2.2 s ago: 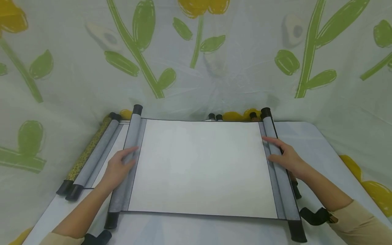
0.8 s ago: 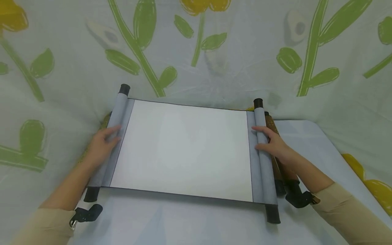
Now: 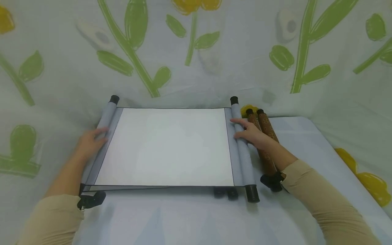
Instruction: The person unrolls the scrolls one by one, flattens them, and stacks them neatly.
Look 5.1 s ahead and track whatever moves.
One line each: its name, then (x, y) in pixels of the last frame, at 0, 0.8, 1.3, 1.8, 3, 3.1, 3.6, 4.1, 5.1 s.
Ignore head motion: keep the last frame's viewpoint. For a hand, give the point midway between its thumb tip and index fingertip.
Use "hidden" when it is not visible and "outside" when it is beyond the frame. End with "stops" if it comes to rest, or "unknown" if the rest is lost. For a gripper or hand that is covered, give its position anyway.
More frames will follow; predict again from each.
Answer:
gray scroll: (170, 146) (167, 153) stops
left hand: (105, 132) (106, 144) (109, 148) (106, 148) (127, 134) (132, 134) (156, 134) (177, 132) (224, 132)
right hand: (232, 128) (224, 135) (225, 136) (226, 138) (229, 128) (229, 129) (239, 129) (256, 126) (279, 132)

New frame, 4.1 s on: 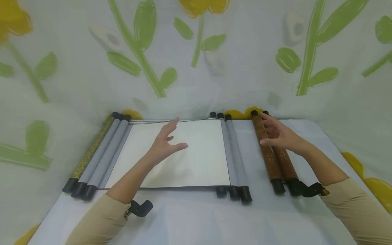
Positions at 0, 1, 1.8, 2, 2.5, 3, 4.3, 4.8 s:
brown patterned scroll: (273, 151) (273, 151) (273, 151) (271, 149) (270, 150) (268, 150) (263, 150) (252, 151)
left hand: (182, 131) (229, 133) (255, 143) (260, 146) (272, 155) (272, 157) (273, 151) (261, 152)
right hand: (261, 127) (284, 134) (276, 142) (275, 143) (273, 143) (271, 144) (266, 145) (253, 144)

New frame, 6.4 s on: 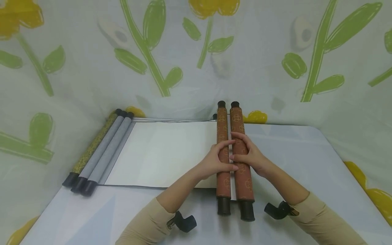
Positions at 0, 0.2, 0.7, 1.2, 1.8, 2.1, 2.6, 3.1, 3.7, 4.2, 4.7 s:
brown patterned scroll: (232, 156) (230, 157) (228, 155) (225, 157) (224, 156) (222, 156) stops
left hand: (236, 154) (233, 154) (229, 151) (221, 152) (221, 152) (214, 152) (212, 152) (206, 153) (206, 151) (201, 152) (201, 152)
right hand: (231, 145) (231, 145) (228, 144) (231, 145) (230, 145) (231, 145) (230, 146) (239, 146) (241, 146) (238, 147) (243, 147)

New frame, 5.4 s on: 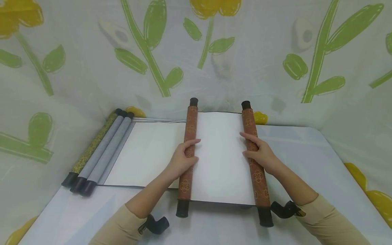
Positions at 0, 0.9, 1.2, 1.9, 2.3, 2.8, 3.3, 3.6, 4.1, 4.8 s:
brown patterned scroll: (220, 157) (219, 157) (219, 158) (218, 158) (217, 158) (216, 157) (216, 158) (214, 158) stops
left hand: (197, 150) (192, 150) (187, 151) (182, 150) (181, 150) (178, 150) (176, 150) (175, 151) (167, 149) (164, 149)
right hand: (242, 143) (243, 145) (247, 145) (252, 144) (250, 142) (252, 143) (252, 145) (250, 148) (256, 146) (256, 146)

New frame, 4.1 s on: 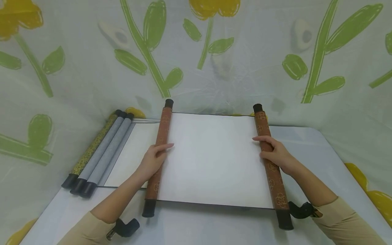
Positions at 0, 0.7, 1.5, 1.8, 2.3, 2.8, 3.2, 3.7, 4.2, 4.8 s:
brown patterned scroll: (214, 159) (213, 159) (212, 159) (211, 158) (211, 159) (209, 157) (208, 158) (206, 157) (204, 159) (196, 155)
left hand: (167, 150) (164, 150) (161, 149) (156, 148) (156, 148) (150, 146) (151, 147) (143, 144) (141, 146) (130, 139)
right hand: (256, 147) (256, 146) (258, 146) (260, 144) (260, 145) (264, 143) (262, 145) (265, 143) (265, 146) (259, 142)

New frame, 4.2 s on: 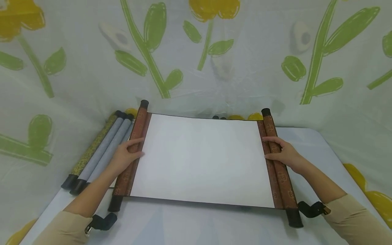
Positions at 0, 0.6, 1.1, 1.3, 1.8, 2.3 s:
brown patterned scroll: (203, 160) (196, 155) (189, 151) (187, 151) (187, 154) (187, 155)
left hand: (141, 146) (130, 139) (125, 136) (125, 137) (126, 141) (125, 144)
right hand: (264, 147) (259, 143) (249, 140) (246, 140) (243, 143) (243, 145)

